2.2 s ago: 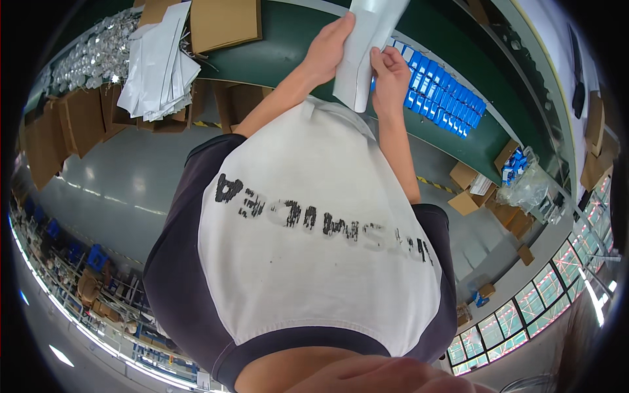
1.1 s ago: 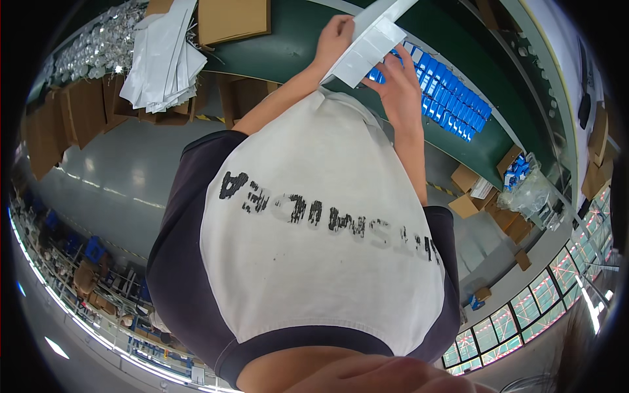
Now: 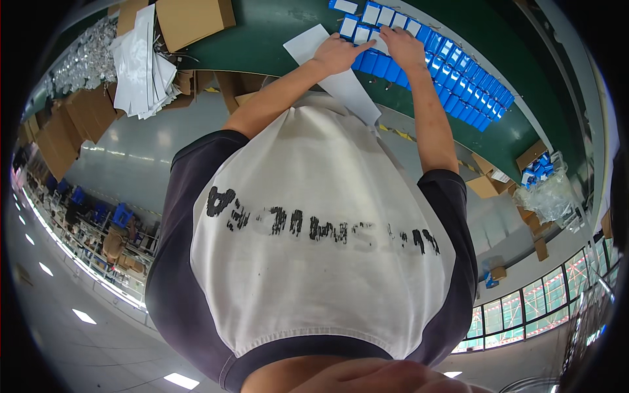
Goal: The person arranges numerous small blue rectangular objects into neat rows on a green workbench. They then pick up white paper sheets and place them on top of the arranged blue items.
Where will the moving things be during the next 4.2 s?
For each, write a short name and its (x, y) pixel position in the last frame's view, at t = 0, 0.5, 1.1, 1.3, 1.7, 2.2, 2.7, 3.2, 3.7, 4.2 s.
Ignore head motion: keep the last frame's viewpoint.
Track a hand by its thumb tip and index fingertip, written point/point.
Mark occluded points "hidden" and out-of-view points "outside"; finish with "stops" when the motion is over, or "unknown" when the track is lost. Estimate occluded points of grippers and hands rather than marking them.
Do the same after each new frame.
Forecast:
strip of white labels: (379, 42) (397, 47) (400, 49) (411, 49) (398, 55) (404, 67) (426, 71) (380, 64) (363, 58) (373, 62)
left hand: (350, 54)/(372, 43) (361, 55)/(375, 45) (363, 54)/(385, 48) (368, 55)/(385, 49) (372, 58)/(390, 56) (382, 59)/(394, 53) (390, 61)/(404, 53) (370, 68)/(365, 65) (358, 75)/(347, 63) (349, 80)/(348, 74)
right hand: (382, 34)/(385, 32) (402, 40)/(401, 33) (403, 42)/(400, 29) (415, 46)/(415, 29) (401, 51)/(395, 34) (404, 69)/(405, 54) (429, 71)/(437, 60) (387, 64)/(397, 52) (373, 60)/(380, 49) (381, 64)/(385, 53)

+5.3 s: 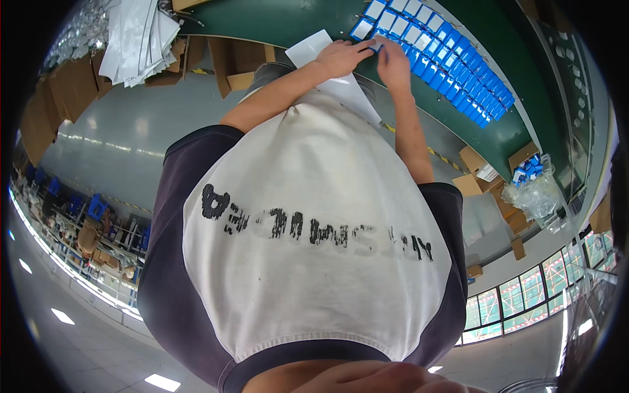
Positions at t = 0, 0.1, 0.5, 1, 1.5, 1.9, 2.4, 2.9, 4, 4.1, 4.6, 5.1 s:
glossy white label backing sheet: (339, 84) (339, 84) (339, 84) (339, 84) (339, 84) (335, 12) outside (301, 2) outside outside outside (377, 83)
strip of white labels: (374, 46) (375, 41) (376, 40) (391, 51) (385, 45) stops
small white label: hidden hidden hidden hidden hidden hidden hidden hidden (421, 79) (421, 76) (472, 100) (507, 96)
left hand: (351, 59)/(367, 53) (352, 56)/(365, 50) (359, 48)/(366, 34) (359, 58)/(372, 48) (356, 57)/(378, 51) outside outside outside (419, 8)/(424, 8) (419, 12)/(418, 16) (399, 15)/(398, 18) (368, 98)/(358, 101)
right hand: (382, 49)/(378, 38) (379, 46)/(376, 35) (388, 43)/(386, 40) (397, 47)/(396, 44) (392, 46)/(389, 36) (404, 44)/(399, 34) (345, 39)/(367, 16) (349, 32)/(378, 11) (402, 59)/(403, 48) (408, 58)/(408, 47) (451, 82)/(453, 78) (502, 88)/(503, 86)

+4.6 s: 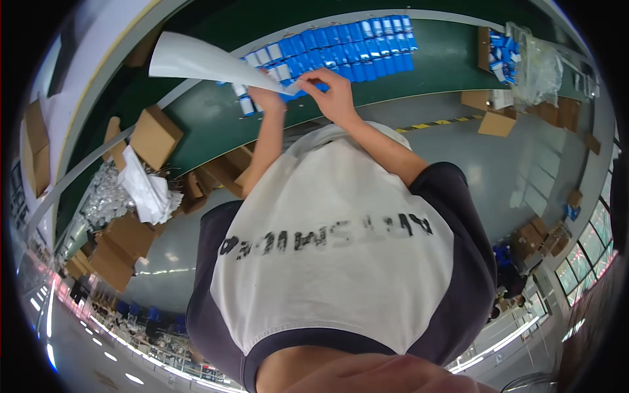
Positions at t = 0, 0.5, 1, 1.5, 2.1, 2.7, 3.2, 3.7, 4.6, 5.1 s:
glossy white label backing sheet: (216, 64) (335, 111) (357, 115) (352, 119) (351, 111) (362, 110) (382, 108) (298, 96) (140, 183) (136, 185)
small white label: (294, 87) (405, 21) (400, 24) (401, 25) (407, 25) stops
left hand: (259, 72)/(263, 72) (314, 135)/(314, 141) (345, 144)/(345, 151) (345, 146)/(346, 152) (338, 140)/(338, 145) (350, 140)/(346, 143) (352, 114)/(345, 102) (286, 105)/(284, 100) (144, 169)/(139, 169) (174, 121)/(174, 117)
right hand: (299, 85)/(300, 79) (402, 19)/(402, 16) (391, 19)/(390, 16) (392, 21)/(390, 18) (400, 22)/(402, 16) (408, 9)/(412, 6) (355, 100)/(347, 85) (308, 72)/(304, 41) (204, 86)/(205, 85) unknown

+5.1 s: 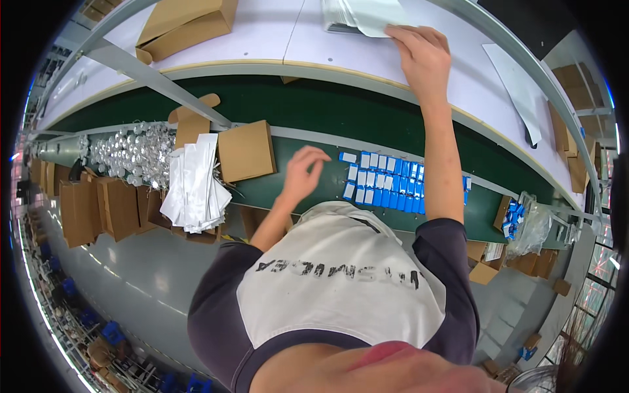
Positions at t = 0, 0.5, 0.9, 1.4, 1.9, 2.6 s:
white label sheet: (375, 15) (340, 194) (376, 152) (361, 169) (356, 151) (346, 162)
left hand: (321, 162)/(326, 160) (341, 133)/(359, 123) (376, 143)/(373, 129) (354, 113)/(380, 134) (351, 113)/(373, 119) (364, 139)/(366, 127)
right hand: (397, 38)/(390, 29) (384, 226)/(382, 217) (404, 166)/(405, 149) (389, 143)/(377, 135) (378, 142)/(383, 130) (362, 170)/(376, 135)

